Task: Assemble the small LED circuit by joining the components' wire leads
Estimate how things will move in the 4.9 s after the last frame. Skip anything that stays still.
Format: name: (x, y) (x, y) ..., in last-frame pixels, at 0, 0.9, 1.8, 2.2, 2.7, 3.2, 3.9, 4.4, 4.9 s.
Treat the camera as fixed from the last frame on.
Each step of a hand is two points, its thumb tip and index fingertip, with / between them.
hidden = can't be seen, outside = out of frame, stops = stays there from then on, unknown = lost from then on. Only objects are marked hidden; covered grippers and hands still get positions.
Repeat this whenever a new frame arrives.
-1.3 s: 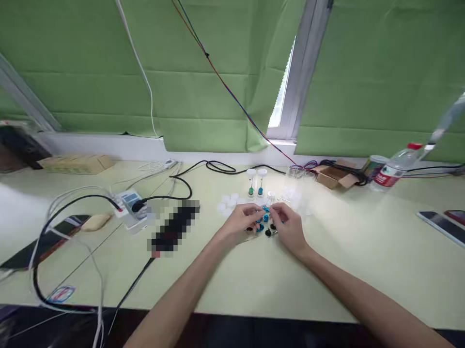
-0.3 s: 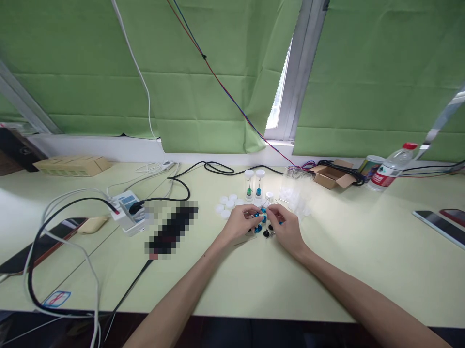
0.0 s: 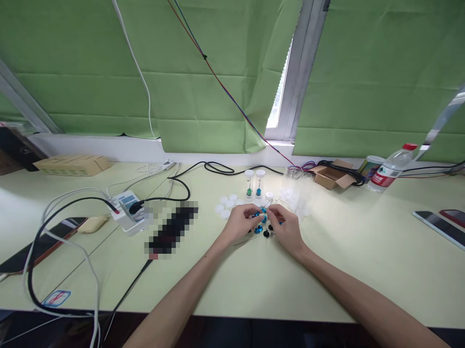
small blue component with wire leads: (257, 215) (258, 216) (254, 218) (253, 217) (238, 206) (235, 205) hidden hidden hidden
left hand: (266, 217)/(263, 216) (264, 218)/(263, 217) (263, 219)/(265, 220) (264, 215)/(266, 217) (255, 201)/(252, 204) (253, 199)/(248, 202) (259, 205)/(255, 205) (262, 211)/(259, 205) (261, 208)/(256, 205)
right hand: (269, 212)/(267, 216) (268, 213)/(265, 217) (271, 206)/(271, 217) (270, 207)/(270, 217) (270, 210)/(267, 214) (256, 230)/(253, 227) (256, 225)/(253, 228) (256, 223)/(255, 228) (261, 219)/(259, 224)

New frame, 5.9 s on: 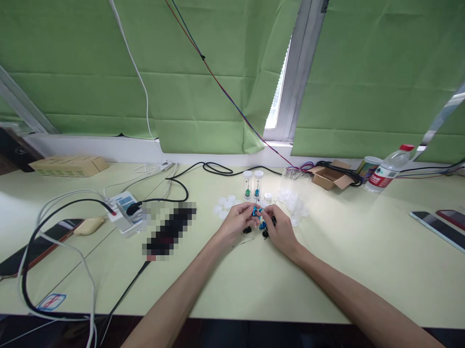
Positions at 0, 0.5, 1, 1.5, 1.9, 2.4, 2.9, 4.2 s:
small blue component with wire leads: (256, 212) (255, 217) (258, 220) (259, 222) (258, 222) (259, 222) (252, 213) (240, 206)
left hand: (259, 205)/(261, 210) (261, 207)/(261, 217) (265, 213)/(263, 221) (266, 215)/(264, 221) (265, 216)/(264, 222) (265, 215)/(264, 221) (256, 205)/(258, 212) (244, 198)/(246, 204)
right hand: (266, 213)/(264, 217) (267, 212)/(266, 216) (265, 213)/(264, 218) (263, 214)/(261, 218) (262, 215)/(261, 216) (263, 213)/(262, 216) (269, 209)/(266, 212) (259, 224)/(253, 215)

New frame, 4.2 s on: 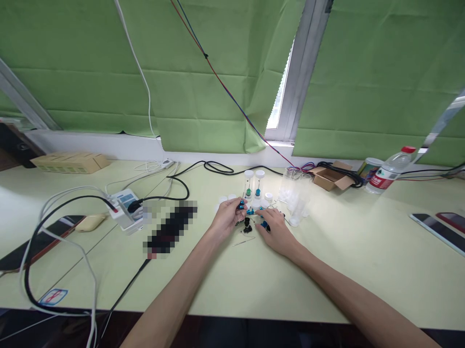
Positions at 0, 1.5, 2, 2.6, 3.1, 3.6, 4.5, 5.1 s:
right hand: (259, 224)/(253, 214) (250, 232)/(245, 228) (256, 226)/(250, 231) (256, 227)/(252, 232) (255, 228)/(252, 230) (256, 227)/(252, 227) (259, 223)/(257, 226) (266, 213)/(265, 217)

